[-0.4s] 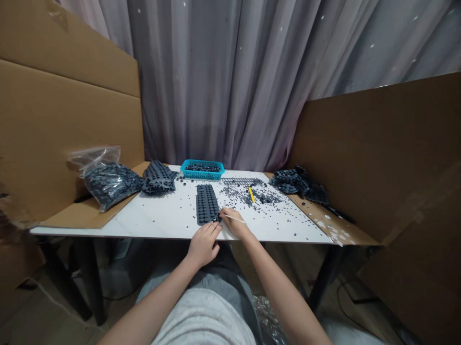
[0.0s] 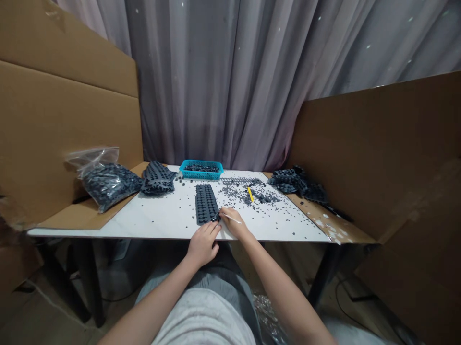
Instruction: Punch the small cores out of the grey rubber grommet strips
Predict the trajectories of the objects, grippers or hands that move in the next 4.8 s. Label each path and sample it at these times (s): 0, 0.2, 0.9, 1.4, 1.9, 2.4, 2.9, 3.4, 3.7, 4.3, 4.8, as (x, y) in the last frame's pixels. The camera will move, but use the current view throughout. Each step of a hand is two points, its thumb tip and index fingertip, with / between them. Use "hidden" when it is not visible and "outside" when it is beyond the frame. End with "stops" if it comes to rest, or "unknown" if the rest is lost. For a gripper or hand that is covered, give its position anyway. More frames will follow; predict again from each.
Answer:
thin white stick: (231, 218) (230, 217) (235, 214) (235, 216) (231, 219) (230, 222) (244, 204) (234, 209) (236, 211) (231, 214) (236, 207)
right hand: (221, 214)/(220, 219) (221, 213)/(222, 218) (218, 215)/(218, 215) (216, 217)/(215, 217) (216, 218)/(214, 218) (217, 213)/(215, 216) (232, 200)/(230, 203) (220, 210)/(219, 211) (220, 211)/(218, 212) (221, 210)/(219, 212) (224, 203)/(223, 204)

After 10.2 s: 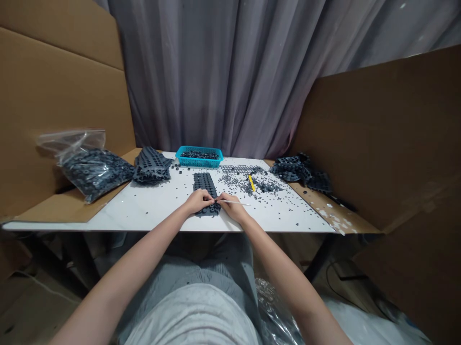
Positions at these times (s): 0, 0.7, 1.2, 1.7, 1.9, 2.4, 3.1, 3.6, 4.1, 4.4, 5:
grey rubber grommet strip: (206, 191) (207, 192) (207, 192) (206, 207) stops
thin white stick: (234, 202) (242, 202) (250, 201) (245, 218) (246, 228) (243, 232) (241, 241) stops
left hand: (214, 201)/(214, 196) (209, 199)/(208, 195) (211, 211)/(209, 213) (205, 231)/(206, 236) (207, 224)/(208, 223) (210, 222)/(212, 222) (210, 221)/(211, 223) stops
right hand: (218, 201)/(217, 204) (228, 193)/(229, 195) (230, 195)/(229, 197) (220, 213)/(221, 216) (220, 222)/(220, 224) (218, 225)/(218, 226) stops

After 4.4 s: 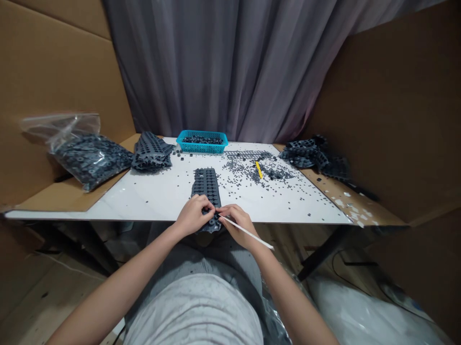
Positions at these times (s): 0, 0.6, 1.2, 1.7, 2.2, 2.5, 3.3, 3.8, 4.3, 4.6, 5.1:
grey rubber grommet strip: (207, 195) (208, 194) (206, 199) (206, 202) (205, 203) (205, 202) (204, 202) (204, 202) (205, 199) (205, 204) (205, 203)
thin white stick: (246, 232) (247, 233) (258, 229) (259, 227) (260, 228) (259, 229) (258, 226) (258, 228) (253, 224) (253, 228) (252, 232)
left hand: (213, 209)/(213, 213) (214, 208)/(214, 212) (213, 226)/(215, 227) (219, 228)/(214, 228) (216, 222)/(211, 223) (215, 221)/(210, 223) (215, 220)/(211, 224) (215, 220)/(211, 222) (205, 215)/(214, 225) (212, 223)/(212, 221) (213, 222)/(213, 215)
right hand: (221, 218)/(220, 219) (223, 217)/(221, 217) (225, 223)/(225, 224) (227, 223)/(228, 225) (228, 224)/(228, 226) (227, 224)/(226, 225) (227, 219)/(227, 222) (228, 217)/(228, 217) (224, 217)/(223, 219) (223, 220)/(223, 222) (222, 223)/(221, 224)

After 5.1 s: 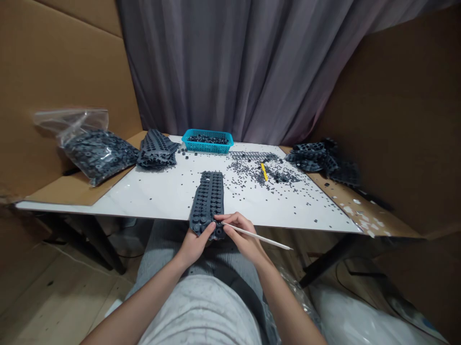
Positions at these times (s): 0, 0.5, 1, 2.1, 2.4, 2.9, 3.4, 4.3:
left hand: (216, 223)/(216, 216) (215, 224)/(216, 215) (215, 223)/(216, 215) (213, 229)/(214, 222) stops
right hand: (225, 225)/(224, 226) (224, 224)/(223, 225) (224, 225)/(223, 226) (231, 218)/(230, 219) (224, 230)/(222, 230) stops

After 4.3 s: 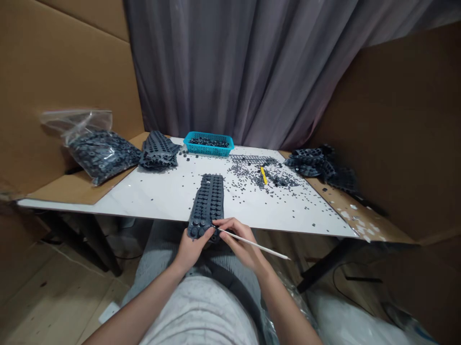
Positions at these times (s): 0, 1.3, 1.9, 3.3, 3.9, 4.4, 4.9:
thin white stick: (254, 243) (251, 246) (259, 228) (244, 247) (258, 233) (225, 180) (217, 175)
left hand: (213, 228)/(213, 226) (214, 230)/(212, 230) (209, 235)/(210, 229) (210, 227)/(207, 223) (210, 230)/(207, 226) (208, 229)/(204, 225) (212, 221)/(208, 216)
right hand: (222, 232)/(221, 233) (221, 231)/(221, 233) (227, 218)/(226, 218) (219, 226)/(215, 228) (235, 207)/(233, 208) (230, 175)/(231, 172) (219, 168)/(220, 166)

